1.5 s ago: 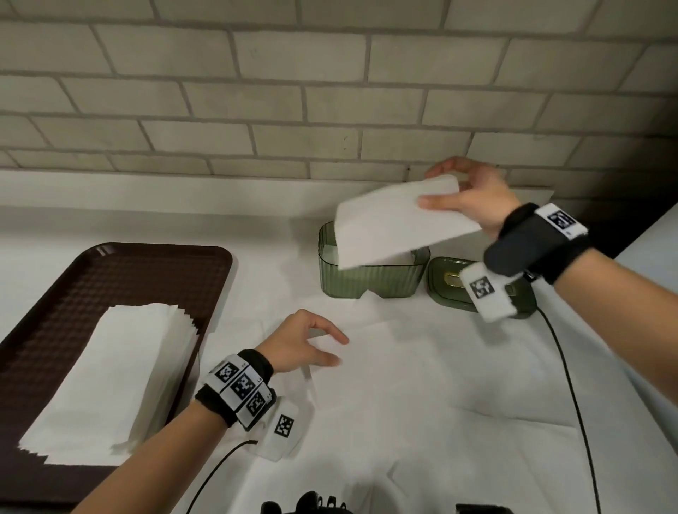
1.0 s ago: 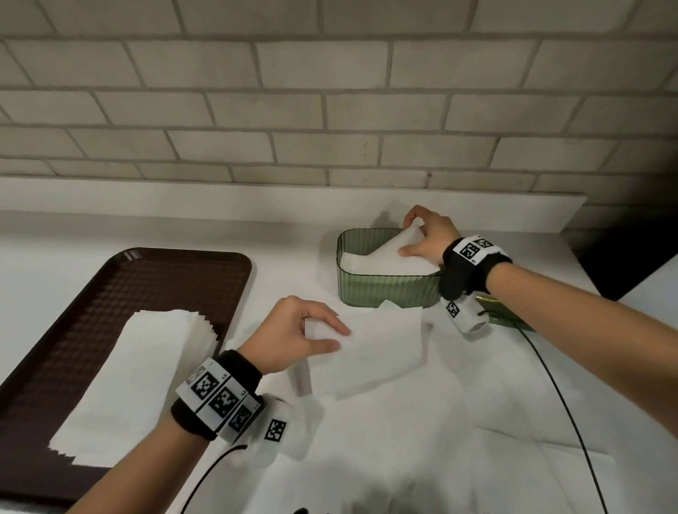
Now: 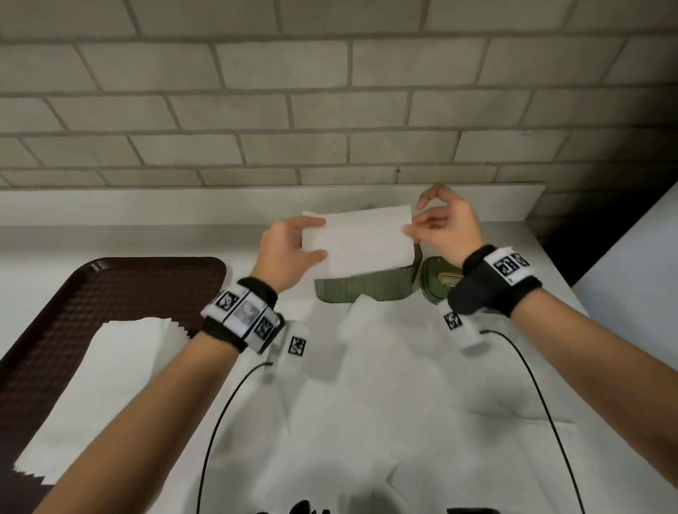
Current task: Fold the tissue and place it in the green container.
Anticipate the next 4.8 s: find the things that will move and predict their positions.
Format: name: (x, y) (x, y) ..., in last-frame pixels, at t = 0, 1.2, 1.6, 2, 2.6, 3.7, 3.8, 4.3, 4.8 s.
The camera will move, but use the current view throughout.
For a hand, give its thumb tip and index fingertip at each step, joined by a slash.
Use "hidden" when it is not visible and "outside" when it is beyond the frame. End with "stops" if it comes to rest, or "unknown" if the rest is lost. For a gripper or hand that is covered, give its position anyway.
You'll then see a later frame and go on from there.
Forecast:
white tissue: (358, 242) (375, 253) (355, 294) (355, 294) (355, 294) (355, 294) (355, 294) hidden hidden
white tissue: (376, 344) (376, 344) (376, 344) (370, 344) (424, 303) (396, 355) (384, 340) (361, 233) (361, 258)
left hand: (327, 252)/(327, 225) (349, 240)/(341, 264) (358, 440)/(368, 384) (343, 443)/(363, 378) (355, 303)/(369, 328) (353, 318)/(366, 321) (359, 316)/(371, 313) (328, 226)/(319, 223) (340, 272)/(332, 252)
right hand: (406, 231)/(418, 212) (397, 241)/(411, 262) (395, 333)/(399, 307) (398, 318)/(395, 311) (462, 268)/(466, 225) (422, 321)/(436, 302) (400, 344)/(409, 304) (394, 223)/(398, 215) (388, 258)/(387, 253)

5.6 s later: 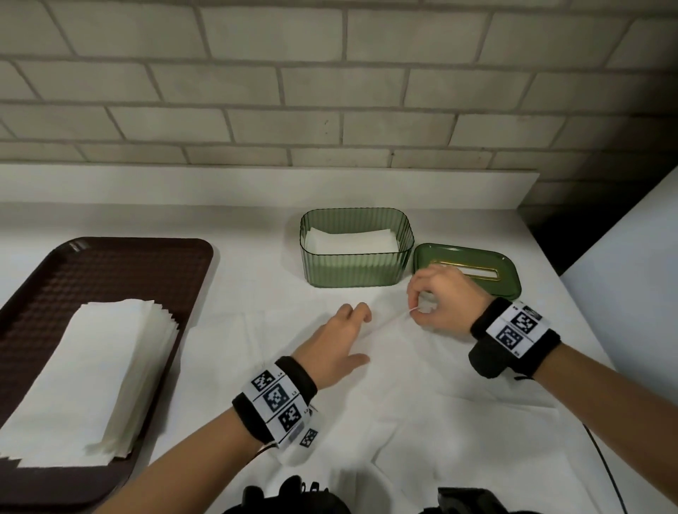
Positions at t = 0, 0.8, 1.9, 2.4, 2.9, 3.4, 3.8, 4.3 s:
white tissue: (400, 337) (354, 225) (354, 244) (350, 248) stops
white tissue: hidden hidden hidden (464, 385) (451, 425) (450, 389) (430, 332) (362, 261)
left hand: (368, 356)/(369, 324) (324, 221)/(324, 209) (328, 247)/(314, 252) (337, 406)/(346, 380) (323, 483)/(360, 419) (349, 405)/(340, 365) (409, 282)/(397, 267) (310, 227)/(295, 216)
right hand: (413, 313)/(415, 312) (381, 204)/(380, 204) (369, 233)/(395, 259) (454, 366)/(453, 352) (467, 449)/(451, 379) (474, 376)/(486, 369) (437, 309)/(438, 298) (398, 274)/(397, 243)

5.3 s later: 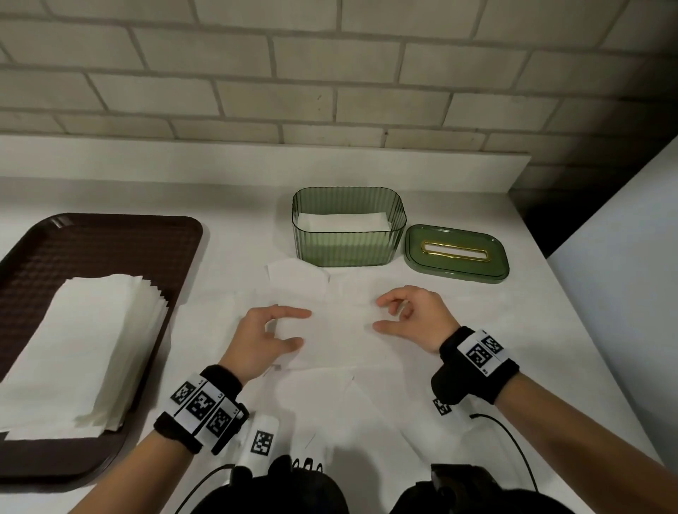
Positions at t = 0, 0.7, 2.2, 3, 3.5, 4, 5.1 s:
white tissue: (337, 334) (335, 331) (339, 193) (352, 212) (328, 216) stops
white tissue: hidden hidden hidden hidden (401, 374) (391, 380) (373, 282)
left hand: (304, 340)/(311, 314) (307, 341)/(302, 290) (298, 198)/(287, 190) (341, 202)/(315, 229) (330, 242)/(323, 251) (322, 401)/(300, 335) (330, 279)/(336, 270)
right hand: (373, 326)/(377, 306) (379, 321)/(386, 310) (383, 198)/(388, 175) (362, 204)/(387, 235) (390, 242)/(400, 254) (406, 380)/(384, 338) (406, 243)/(411, 242)

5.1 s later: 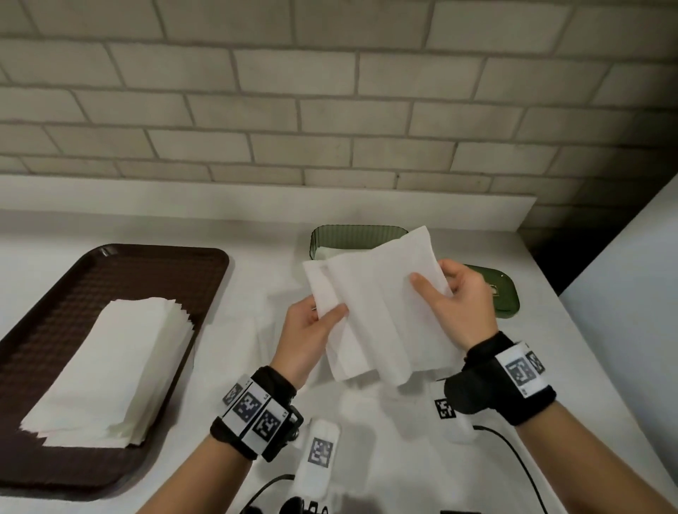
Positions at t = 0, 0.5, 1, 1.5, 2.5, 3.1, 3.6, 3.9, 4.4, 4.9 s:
white tissue: (381, 307) (360, 303) (392, 304) (378, 327) (375, 321) (364, 313) (370, 306) (359, 253) stops
left hand: (343, 306)/(349, 297) (353, 294)/(365, 288) (326, 297)/(335, 281) (366, 296)/(373, 316) (357, 301)/(364, 282) (351, 294)/(344, 263) (351, 312)/(337, 278) (316, 251)/(302, 229) (329, 240)/(331, 243) (325, 251)/(323, 263)
right hand: (413, 274)/(418, 273) (363, 281)/(377, 284) (402, 295)/(405, 278) (379, 304)/(368, 291) (364, 299)/(374, 267) (373, 303)/(389, 278) (395, 266)/(393, 278) (398, 245)/(418, 220) (382, 243)/(393, 246) (382, 236)/(399, 260)

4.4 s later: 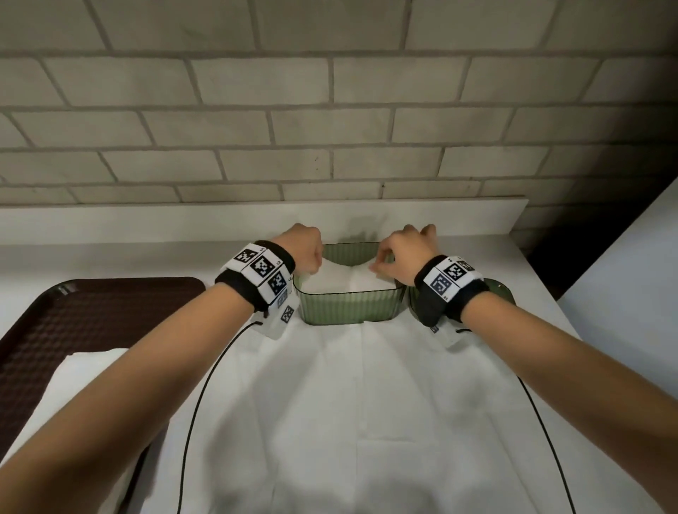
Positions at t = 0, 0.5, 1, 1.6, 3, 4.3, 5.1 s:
white tissue: (390, 382) (390, 382) (390, 382) (390, 382) (334, 375) (346, 280) (346, 280)
left hand: (313, 264)/(316, 266) (309, 280)/(308, 292) (329, 446)/(313, 363) (312, 430)/(313, 397) (323, 365)/(309, 311) (337, 266)/(329, 281) (366, 354)/(346, 351)
right hand: (371, 264)/(383, 266) (371, 260)/(390, 282) (392, 381)/(406, 325) (404, 356)/(413, 345) (335, 380)/(344, 328) (360, 269)/(379, 274) (473, 345)/(473, 344)

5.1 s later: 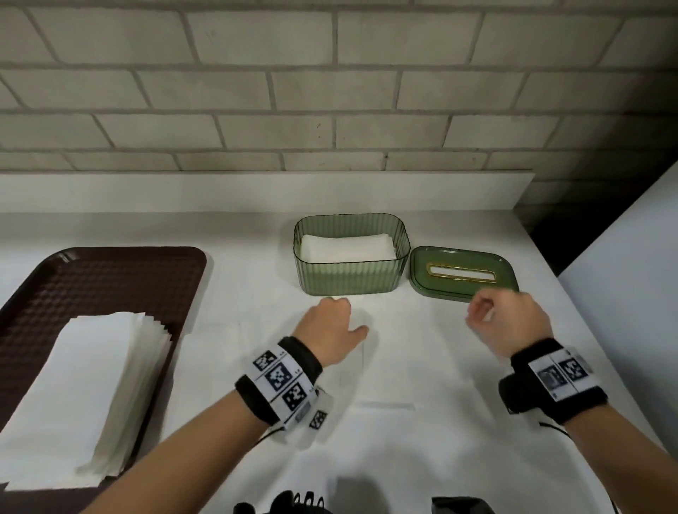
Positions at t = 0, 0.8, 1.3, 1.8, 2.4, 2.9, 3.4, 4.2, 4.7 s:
white tissue: (466, 366) (471, 371) (451, 337) (409, 354) (415, 367) (401, 386) (394, 384) (405, 368) (370, 347)
white tissue: (376, 360) (376, 360) (378, 344) (353, 344) (335, 358) (331, 358) (338, 374) (336, 353) (330, 360)
left hand: (366, 322)/(346, 319) (385, 357)/(374, 307) (381, 345)/(384, 293) (362, 345)/(352, 294) (320, 353)/(333, 326) (315, 312)/(346, 314) (343, 336)/(348, 311) (335, 315)/(339, 302) (345, 321)/(334, 294)
right hand: (472, 316)/(472, 314) (468, 353)/(473, 344) (465, 309)/(458, 302) (424, 328)/(425, 321) (434, 339)/(424, 331) (417, 345)/(403, 326) (404, 344)/(391, 325) (426, 307)/(424, 303) (393, 308)/(403, 304)

